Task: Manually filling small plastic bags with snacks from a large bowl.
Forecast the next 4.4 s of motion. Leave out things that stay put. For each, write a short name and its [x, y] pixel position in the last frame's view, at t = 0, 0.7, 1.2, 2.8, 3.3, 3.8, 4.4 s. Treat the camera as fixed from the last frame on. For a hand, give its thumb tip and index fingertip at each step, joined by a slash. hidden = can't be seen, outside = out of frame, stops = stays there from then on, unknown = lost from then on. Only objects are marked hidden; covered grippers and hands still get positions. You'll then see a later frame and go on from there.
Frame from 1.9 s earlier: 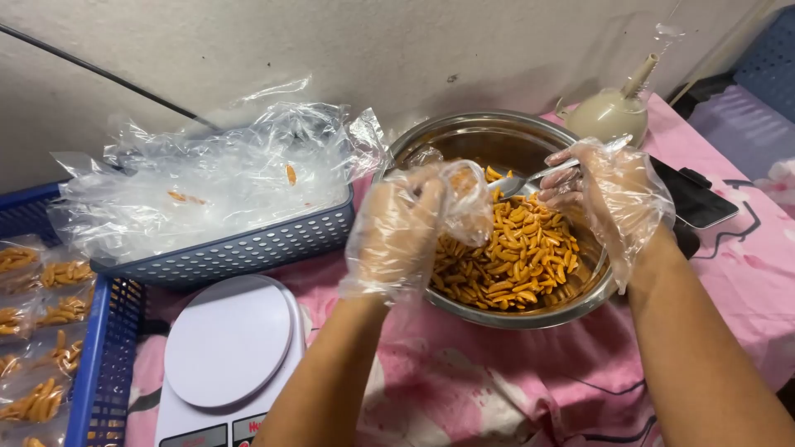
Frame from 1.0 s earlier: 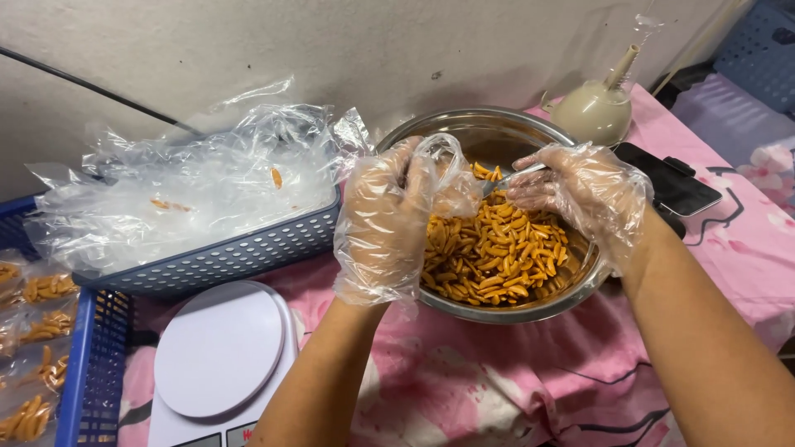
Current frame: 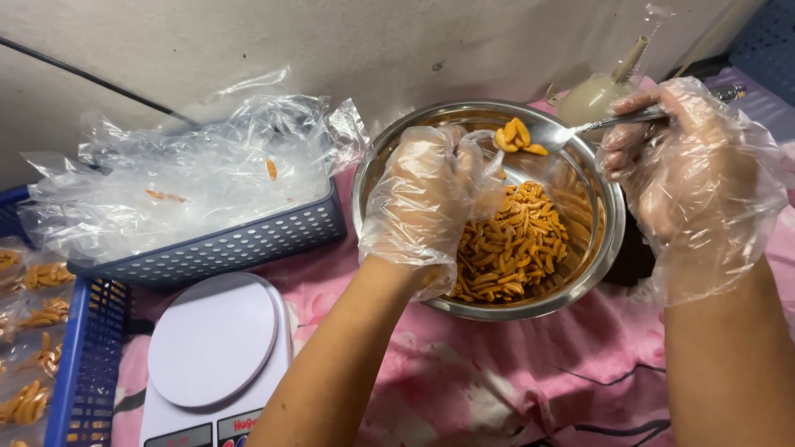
metal spoon: [609, 123] [606, 175] [554, 127] [659, 159] [567, 137] [595, 122] [684, 52]
small clear plastic bag: [479, 171] [479, 216] [486, 191] [515, 143] [508, 136] [549, 120] [572, 105]
left hand: [444, 142]/[442, 145] [481, 191]/[493, 208] [487, 171]/[497, 177] [536, 131]/[500, 99] [520, 136]/[514, 100] [477, 210]/[443, 116] [436, 226]/[453, 206]
right hand: [663, 82]/[638, 105] [637, 134]/[596, 165] [534, 150]/[532, 157] [637, 137]/[580, 152] [598, 97]/[626, 106] [719, 101]/[719, 54] outside/[744, 36]

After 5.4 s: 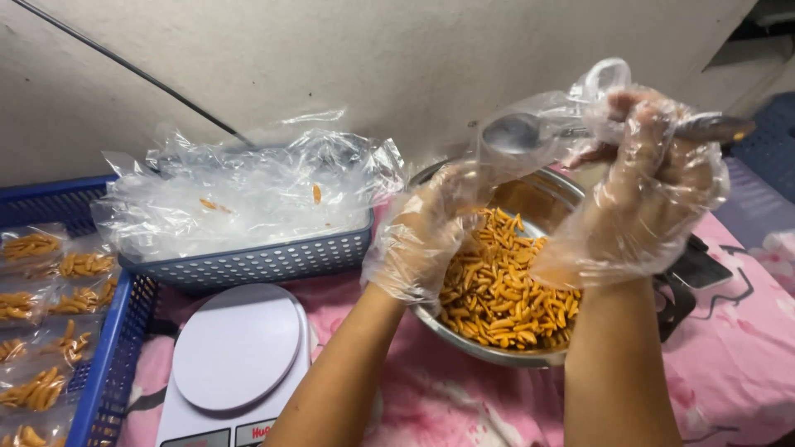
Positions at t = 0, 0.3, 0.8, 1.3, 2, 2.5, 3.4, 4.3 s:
metal spoon: [596, 130] [607, 147] [643, 113] [556, 180] [547, 184] [548, 186] [548, 185] [538, 184]
small clear plastic bag: [528, 139] [531, 149] [564, 125] [505, 179] [503, 189] [502, 191] [509, 186] [503, 185]
left hand: [466, 217]/[468, 178] [452, 187]/[433, 141] [437, 235]/[445, 227] [463, 208]/[466, 207] [474, 216]/[467, 200] [467, 217]/[460, 201] [462, 214]/[473, 201] [475, 214]/[463, 187]
right hand: [648, 105]/[613, 101] [637, 147]/[664, 170] [688, 140]/[679, 128] [582, 158]/[602, 164] [575, 164]/[578, 160] [595, 180]/[572, 172] [559, 160]/[571, 162] [543, 162]/[549, 166]

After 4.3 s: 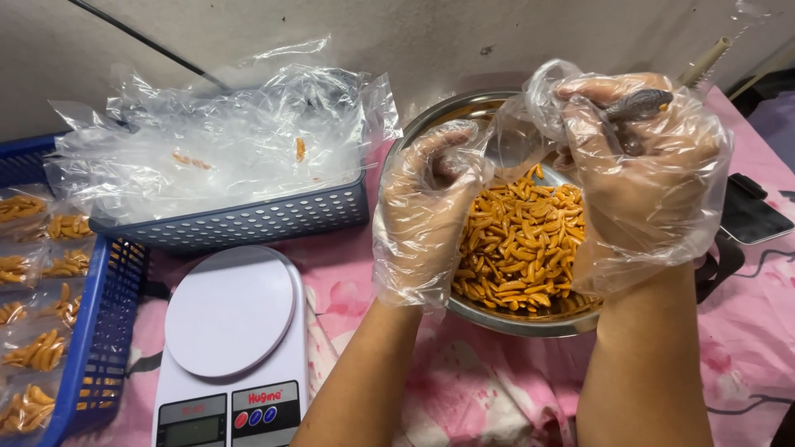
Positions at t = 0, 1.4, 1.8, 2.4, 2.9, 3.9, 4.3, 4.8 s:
metal spoon: [565, 124] [560, 147] [541, 176] [614, 147] [623, 143] [565, 155] [552, 157] [572, 159]
small clear plastic bag: [519, 127] [494, 151] [483, 153] [508, 161] [480, 154] [479, 104] [471, 110] [466, 113]
left hand: [484, 164]/[469, 131] [477, 158]/[466, 157] [470, 146]/[459, 118] [479, 155]/[481, 139] [455, 145]/[454, 138] [452, 111]/[439, 99] [458, 121]/[443, 124] [450, 130]/[437, 122]
right hand: [573, 93]/[581, 99] [600, 131]/[616, 123] [646, 195]/[625, 155] [721, 124]/[647, 154] outside/[713, 156] [591, 127]/[576, 149] [558, 126]/[558, 136] [617, 127]/[592, 140]

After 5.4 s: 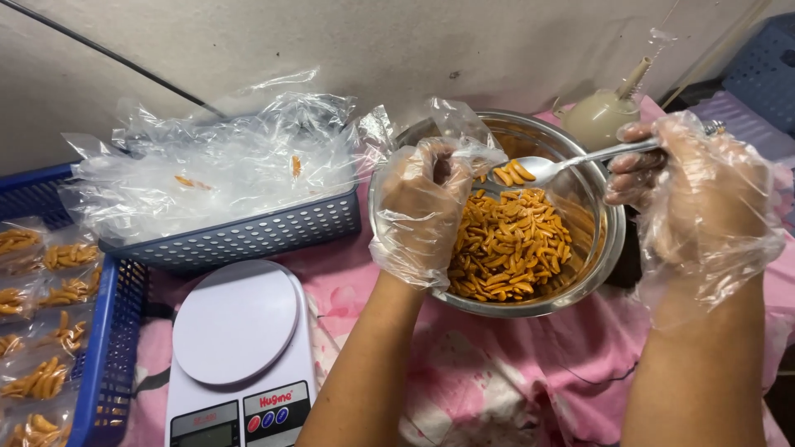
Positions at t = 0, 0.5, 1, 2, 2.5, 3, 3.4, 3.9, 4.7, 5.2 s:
metal spoon: [590, 158] [600, 140] [582, 160] [590, 152] [664, 145] [595, 168] [636, 149] [538, 153] [536, 167] [605, 144]
small clear plastic bag: [466, 139] [466, 148] [506, 160] [513, 148] [452, 130] [506, 147] [449, 145] [444, 146] [457, 144] [474, 162]
left hand: [460, 154]/[451, 155] [496, 166]/[490, 183] [532, 163]/[530, 199] [497, 143]/[499, 166] [425, 141]/[438, 121] [490, 120]/[498, 145] [413, 179]/[404, 134] [362, 186]/[369, 144] [418, 141]/[432, 143] [448, 143]/[443, 177]
right hand: [656, 115]/[629, 136] [659, 107]/[628, 129] [710, 125]/[667, 138] [738, 121]/[705, 119] [788, 132]/[710, 139] [746, 166]/[671, 156] [699, 147]/[660, 143] [560, 143]/[549, 149] [564, 145]/[551, 149] [665, 120]/[652, 111]

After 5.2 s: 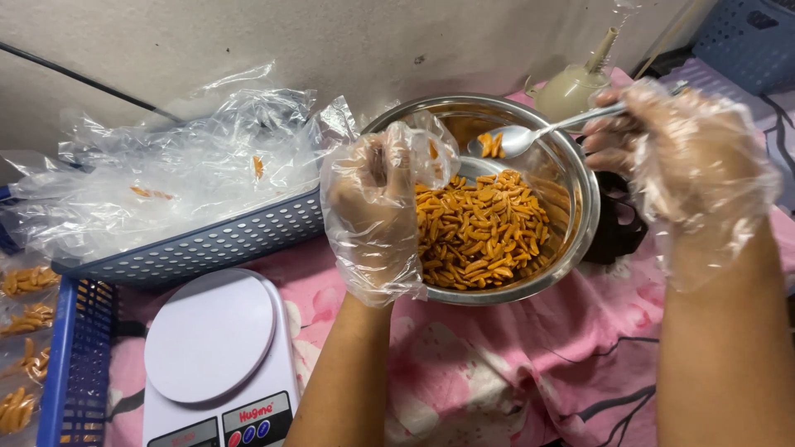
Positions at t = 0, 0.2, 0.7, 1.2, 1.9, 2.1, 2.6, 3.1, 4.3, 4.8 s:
metal spoon: [569, 122] [585, 107] [550, 117] [498, 144] [548, 160] [541, 169] hidden hidden hidden hidden
small clear plastic bag: [429, 151] [440, 165] [445, 173] [454, 152] [433, 149] [436, 155] [437, 158] [428, 149] [417, 174] [414, 230]
left hand: [398, 133]/[399, 170] [421, 140]/[412, 167] [423, 133]/[428, 192] [431, 136]/[421, 195] [411, 109]/[419, 112] [417, 111]/[429, 131] [417, 123]/[411, 144] [417, 142]/[418, 159] [426, 298]/[434, 303] [439, 406]/[431, 344]
right hand: [626, 92]/[614, 83] [655, 74]/[618, 84] [596, 76]/[624, 119] [587, 113]/[566, 128] [571, 140]/[577, 133] [589, 141]/[603, 129] [496, 158]/[471, 136] [442, 138]/[465, 133] [439, 158]/[433, 156] [436, 227]/[435, 228]

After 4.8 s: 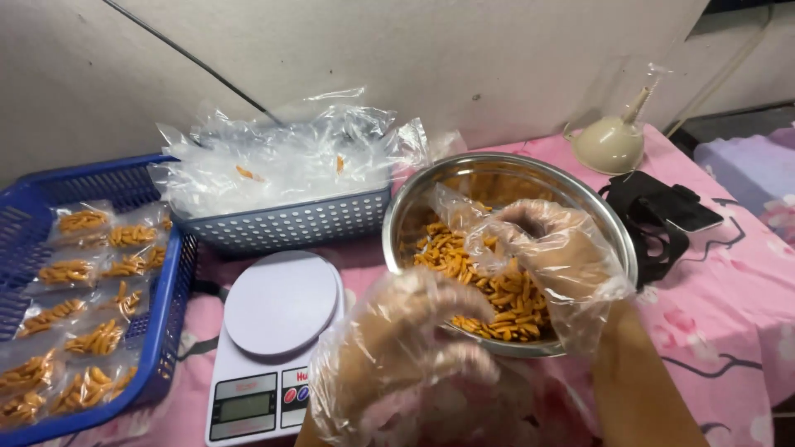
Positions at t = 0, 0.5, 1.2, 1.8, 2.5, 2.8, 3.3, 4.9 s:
small clear plastic bag: [472, 230] [520, 238] [505, 225] [503, 233] [512, 233] [499, 234] [491, 234] [538, 186]
left hand: [490, 362]/[487, 312] [508, 240]/[518, 220] [520, 237]/[527, 230] [495, 239]/[513, 216] [492, 231]/[505, 215] [493, 222]/[497, 212] [480, 216]/[479, 187] [506, 194]/[540, 178]
right hand: [493, 227]/[490, 230] [528, 220]/[529, 195] [523, 218]/[534, 206] [530, 220]/[526, 212] [532, 225]/[536, 221] [541, 230]/[531, 231] [506, 227]/[507, 218] [548, 151]/[523, 141]

